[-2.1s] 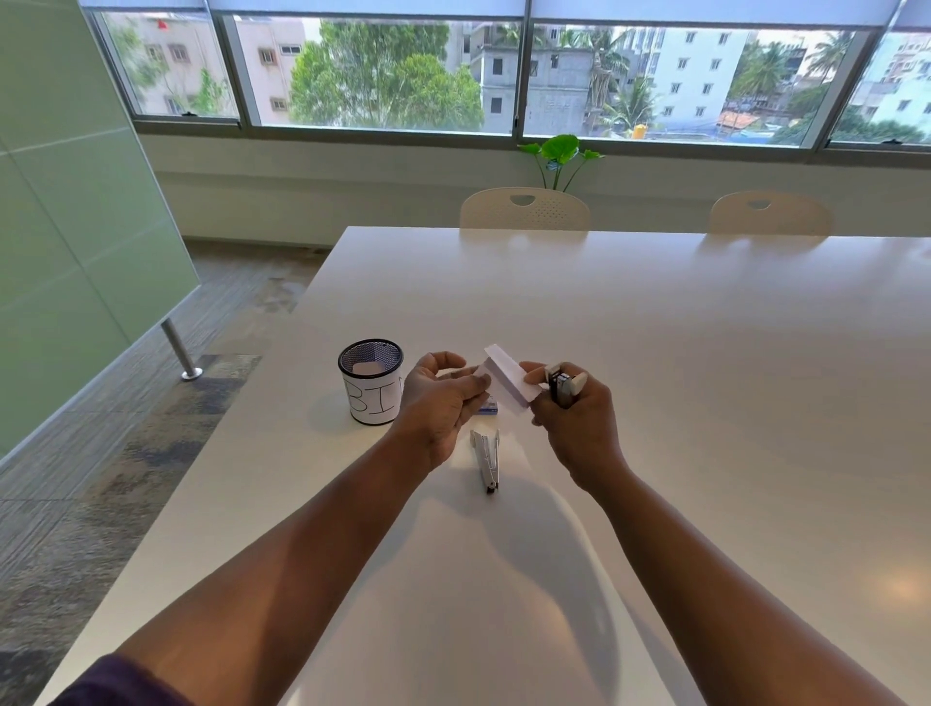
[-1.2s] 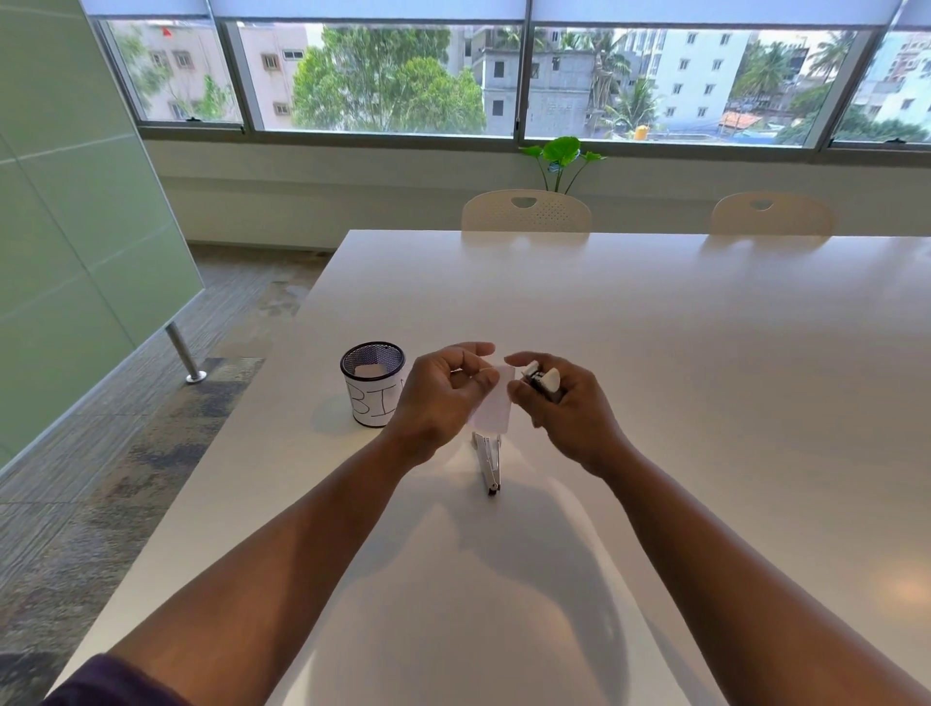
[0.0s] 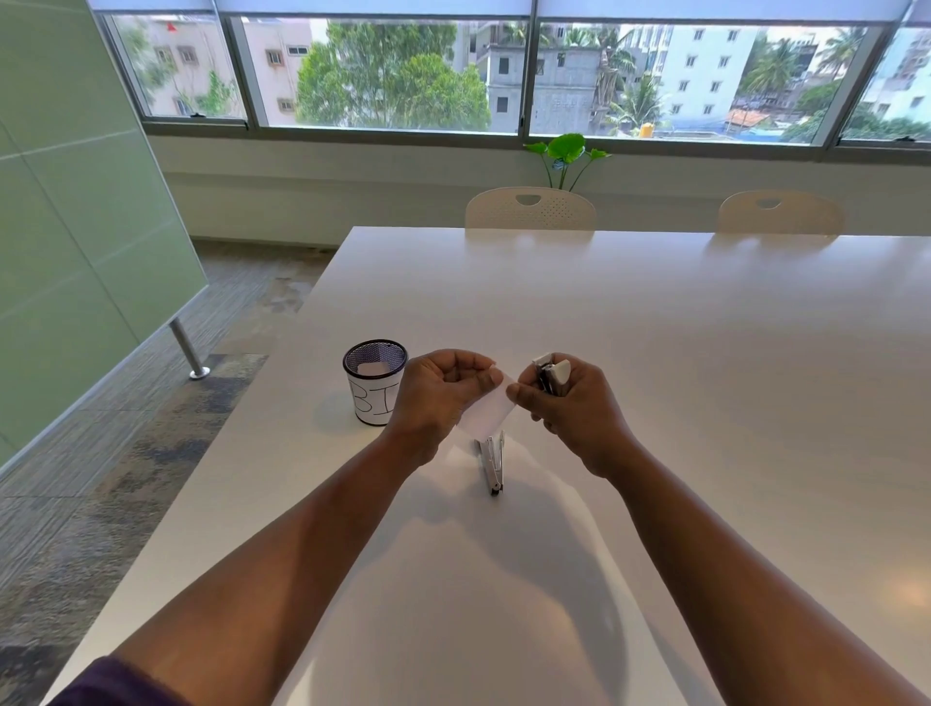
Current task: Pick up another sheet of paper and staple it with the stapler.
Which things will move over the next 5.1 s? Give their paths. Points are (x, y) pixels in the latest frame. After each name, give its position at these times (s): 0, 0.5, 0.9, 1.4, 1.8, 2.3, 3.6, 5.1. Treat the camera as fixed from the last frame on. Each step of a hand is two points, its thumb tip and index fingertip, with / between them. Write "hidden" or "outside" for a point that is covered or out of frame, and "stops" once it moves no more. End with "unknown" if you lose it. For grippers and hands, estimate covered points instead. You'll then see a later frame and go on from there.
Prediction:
folded white paper: (487, 409) (490, 409) (495, 405) (505, 415) (501, 416) (501, 426) (482, 387) (508, 385)
silver stapler: (551, 378) (551, 379) (564, 387) (563, 379) (548, 387) (534, 389) (554, 416) (513, 425)
left hand: (499, 377)/(495, 367) (498, 376)/(499, 370) (495, 371)/(493, 361) (502, 393)/(506, 384) (497, 390)/(501, 387) (499, 383)/(500, 387) (468, 395)/(457, 366) (495, 404)/(498, 376)
right hand: (510, 391)/(525, 392) (510, 394)/(519, 386) (518, 389)/(546, 382) (520, 380)/(537, 380) (513, 397)/(523, 393) (504, 394)/(526, 403) (535, 387)/(538, 387) (501, 392)/(494, 388)

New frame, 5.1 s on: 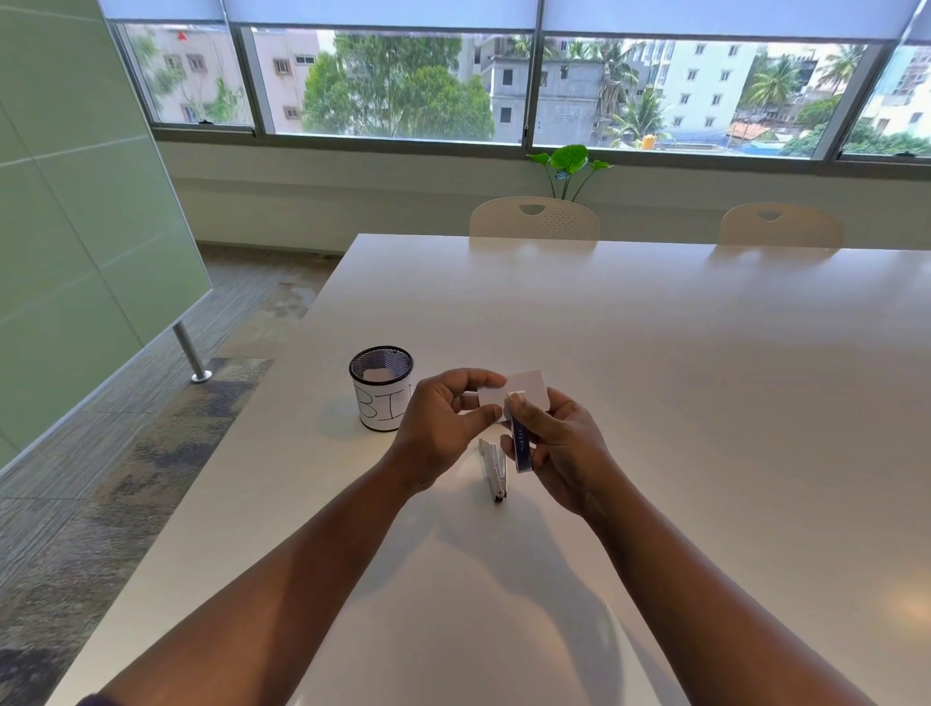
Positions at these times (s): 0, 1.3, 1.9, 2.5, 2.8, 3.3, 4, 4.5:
folded white paper: (514, 393) (527, 404) (496, 385) (478, 392) (477, 393) (503, 388) stops
silver stapler: (519, 432) (530, 441) (557, 452) (547, 467) stops
left hand: (501, 411)/(503, 384) (506, 386)/(526, 393) (492, 389)/(488, 378) (477, 396)/(468, 384) (477, 398)/(469, 383) (487, 396)/(496, 380) (472, 381)/(478, 374) (472, 382)/(478, 376)
right hand: (508, 399)/(500, 395) (526, 405)/(514, 403) (542, 432)/(557, 424) (535, 442)/(557, 455) (532, 443)/(556, 448) (530, 374)/(527, 375) stops

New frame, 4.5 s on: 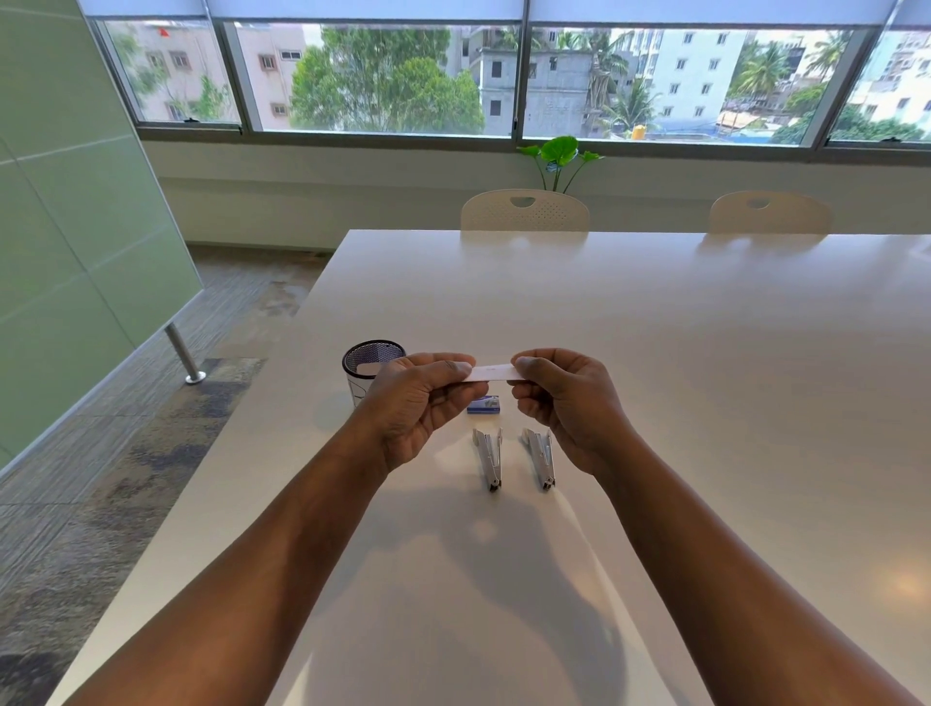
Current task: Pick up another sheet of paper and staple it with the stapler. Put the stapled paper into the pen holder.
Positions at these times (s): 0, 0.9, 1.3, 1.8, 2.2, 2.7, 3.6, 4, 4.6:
folded white paper: (493, 373) (486, 369) (483, 369) (484, 377) (478, 391) (482, 390) (464, 372) (401, 344) (371, 364)
left hand: (464, 373)/(469, 366) (479, 388)/(466, 353) (479, 388)/(459, 360) (492, 385)/(474, 371) (469, 363)/(471, 375) (481, 392)/(471, 378) (391, 413)/(411, 394) (342, 438)/(346, 437) (347, 425)/(343, 434)
right hand: (522, 363)/(512, 364) (508, 384)/(509, 366) (509, 383)/(507, 365) (509, 388)/(509, 371) (509, 387)/(504, 375) (507, 386)/(502, 379) (497, 380)/(493, 362) (435, 337)/(417, 332) (364, 359)/(385, 369)

